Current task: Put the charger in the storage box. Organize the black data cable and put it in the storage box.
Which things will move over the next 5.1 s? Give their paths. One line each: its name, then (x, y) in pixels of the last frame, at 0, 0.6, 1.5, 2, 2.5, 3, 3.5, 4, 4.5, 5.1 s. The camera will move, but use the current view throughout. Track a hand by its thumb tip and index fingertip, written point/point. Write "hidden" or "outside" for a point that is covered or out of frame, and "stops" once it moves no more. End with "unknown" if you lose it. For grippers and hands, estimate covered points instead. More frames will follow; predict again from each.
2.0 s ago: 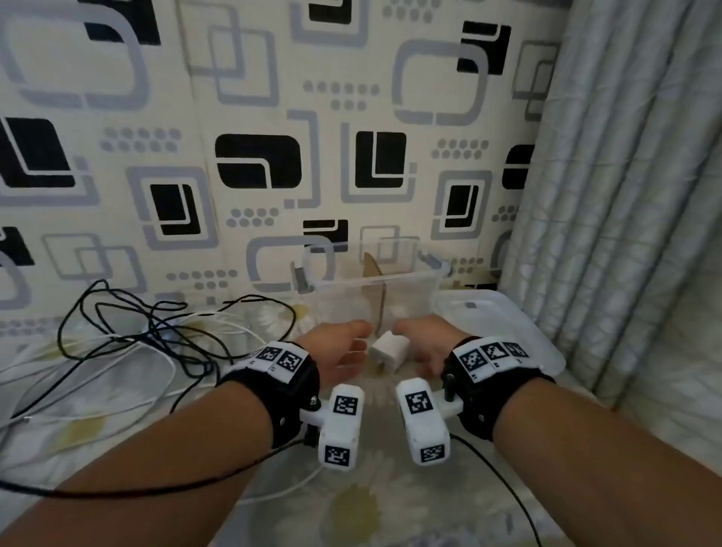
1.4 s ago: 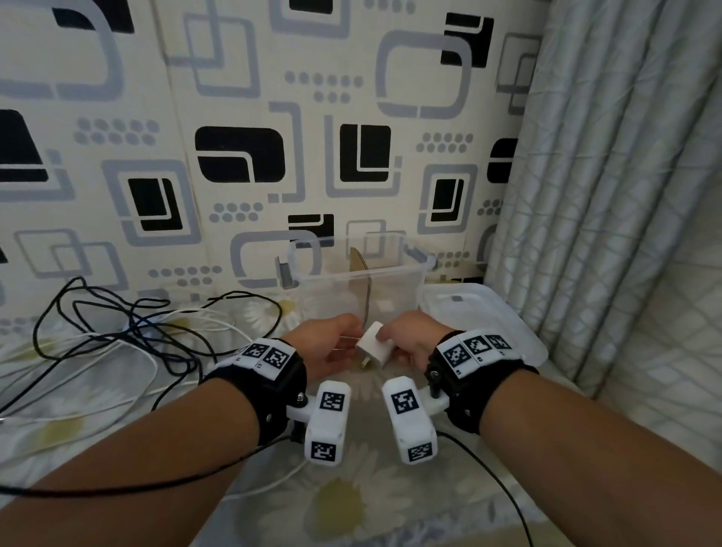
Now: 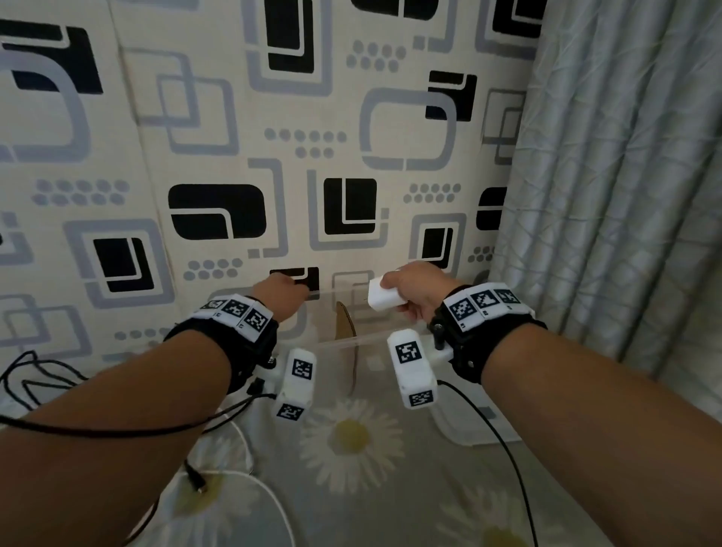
white charger: (385, 294) (385, 306) hidden hidden hidden (382, 376) stops
clear plastic storage box: (350, 344) (347, 345) (346, 349) (343, 350) (345, 348) (345, 348) (323, 377) stops
black data cable: (39, 380) (39, 380) (39, 380) (39, 380) (39, 380) (39, 380) (39, 380) (39, 380) (39, 380) (1, 481)
left hand: (302, 292)/(298, 304) (273, 312)/(275, 294) (274, 320)/(280, 286) (276, 320)/(283, 285) (276, 318)/(283, 285) (278, 308)/(281, 291) (275, 304)/(270, 292) (204, 312)/(206, 319) (137, 396)/(140, 408) (146, 485)/(153, 465)
right hand: (379, 281)/(387, 284) (380, 303)/(383, 294) (370, 358)/(375, 346) (378, 357)/(381, 347) (388, 352)/(392, 351) (391, 295)/(386, 303) (376, 296)/(373, 305) (290, 300)/(288, 311) (191, 370)/(185, 378) (189, 441)/(160, 437)

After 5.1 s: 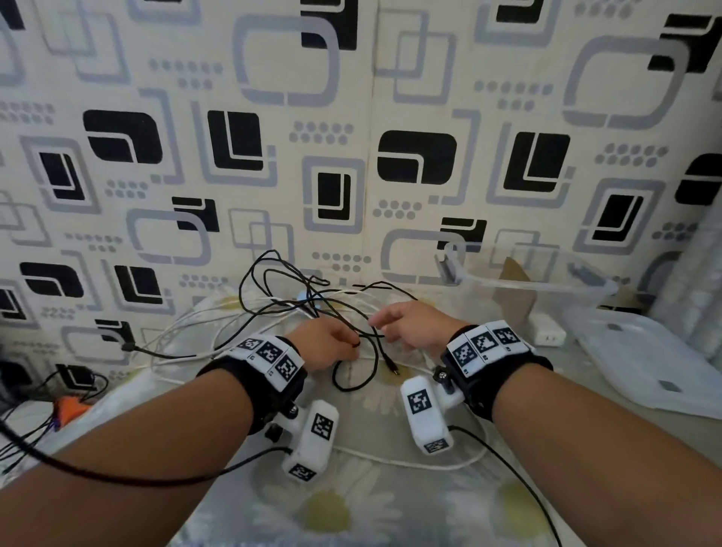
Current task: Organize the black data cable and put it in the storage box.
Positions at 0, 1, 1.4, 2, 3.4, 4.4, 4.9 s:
black data cable: (316, 307) (345, 284) (361, 280) (363, 280) (395, 266) (402, 299) (434, 309)
left hand: (356, 357)/(358, 345) (346, 295)/(327, 306) (338, 271)/(323, 265) (329, 277)/(325, 282) (360, 154)/(366, 157) (321, 121)/(326, 125) (427, 122)/(429, 125)
right hand: (388, 334)/(367, 325) (468, 244)/(458, 228) (487, 244)/(478, 227) (486, 244)/(476, 227) (418, 192)/(418, 208) (463, 296)/(456, 264) (457, 154)/(454, 136)

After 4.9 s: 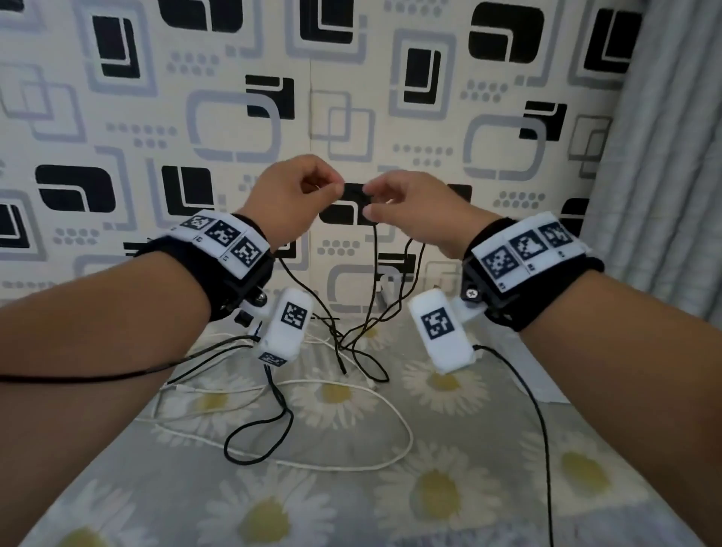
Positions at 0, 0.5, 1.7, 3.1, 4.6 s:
black data cable: (355, 327) (362, 335) (348, 326) (345, 344) (324, 335)
left hand: (339, 183)/(340, 185) (313, 243)/(322, 249) (277, 226)/(283, 248) (322, 293)/(340, 301) (276, 255)/(289, 272)
right hand: (363, 206)/(362, 192) (421, 173)/(418, 181) (394, 283)/(398, 253) (339, 287)/(327, 283) (347, 347)/(332, 344)

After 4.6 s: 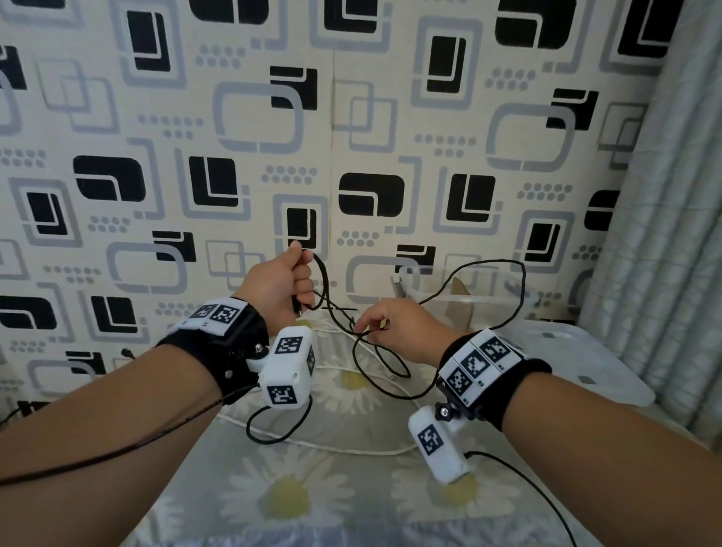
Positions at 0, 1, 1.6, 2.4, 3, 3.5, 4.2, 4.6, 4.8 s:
black data cable: (344, 321) (332, 321) (358, 331) (341, 305) (332, 302) (325, 298) (316, 298) (312, 306) (310, 307)
left hand: (298, 242)/(311, 258) (341, 287)/(359, 301) (364, 295)/(354, 323) (299, 251)/(319, 275) (280, 243)/(292, 260) (278, 234)/(291, 248) (295, 250)/(318, 247) (315, 256)/(334, 259) (318, 270)/(336, 275)
right hand: (366, 334)/(351, 331) (334, 316)/(353, 299) (345, 305)/(361, 286) (350, 313)/(361, 287) (396, 279)/(389, 261) (385, 303)/(364, 296) (346, 350)/(323, 336) (338, 340)/(319, 334) (336, 332)/(316, 330)

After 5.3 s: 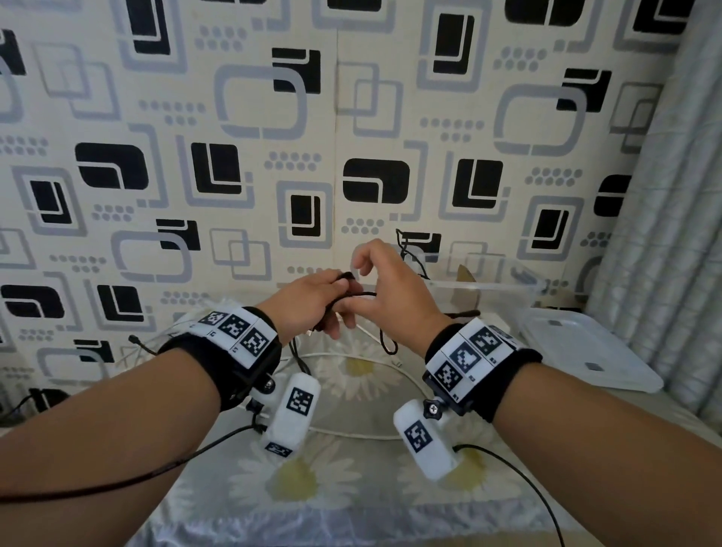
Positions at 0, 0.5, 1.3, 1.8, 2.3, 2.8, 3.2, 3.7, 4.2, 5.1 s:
black data cable: (342, 295) (357, 325) (302, 283) (305, 288) (310, 292) (287, 277) (311, 280) (318, 286) (309, 276) (314, 289)
left hand: (346, 277)/(361, 292) (367, 284)/(366, 322) (281, 254)/(287, 281) (205, 257)/(216, 272) (199, 263)/(216, 281) (264, 243)/(277, 264) (288, 251)/(289, 269) (288, 263)/(288, 282) (273, 256)/(276, 274) (311, 263)/(313, 273)
right hand: (335, 302)/(354, 269) (344, 305)/(346, 283) (364, 269)/(366, 292) (404, 311)/(405, 320) (458, 312)/(452, 308) (333, 263)/(342, 279) (360, 252)/(355, 254) (348, 293)/(345, 295) (340, 287)/(336, 286) (335, 304)/(319, 304)

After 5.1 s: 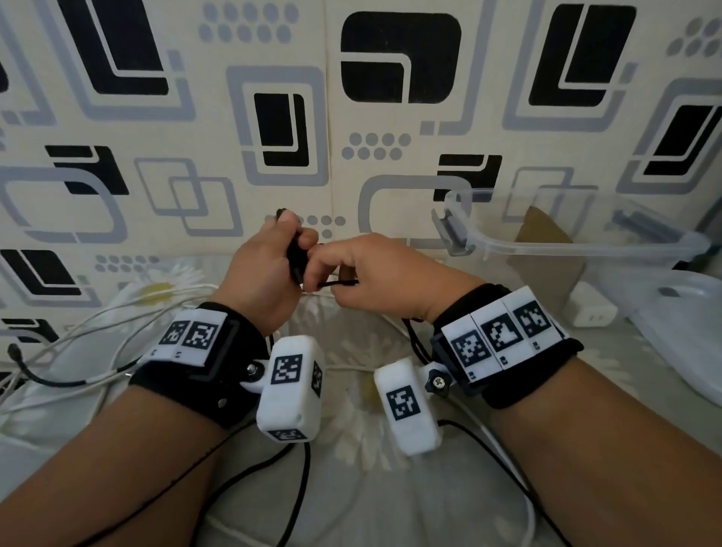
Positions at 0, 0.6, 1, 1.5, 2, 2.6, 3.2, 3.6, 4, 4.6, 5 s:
black data cable: (299, 262) (320, 279) (337, 254) (349, 234) (323, 201) (284, 244) (278, 227) (277, 225) (280, 226) (285, 229) (250, 231)
left hand: (291, 214)/(296, 234) (322, 251)/(328, 265) (325, 238)/(331, 254) (325, 236)/(320, 250) (241, 212)/(262, 239) (239, 211)/(251, 237) (233, 195)/(249, 223) (221, 196)/(238, 222) (233, 190)/(245, 218) (251, 196)/(262, 225) (191, 198)/(199, 215)
right hand: (336, 287)/(309, 288) (322, 286)/(336, 261) (319, 272)/(369, 253) (367, 178)/(364, 208) (499, 107)/(473, 132) (346, 218)/(353, 216) (310, 268)/(303, 251) (398, 264)/(393, 279) (366, 279)/(371, 273) (341, 207)/(337, 222) (353, 218)/(352, 236)

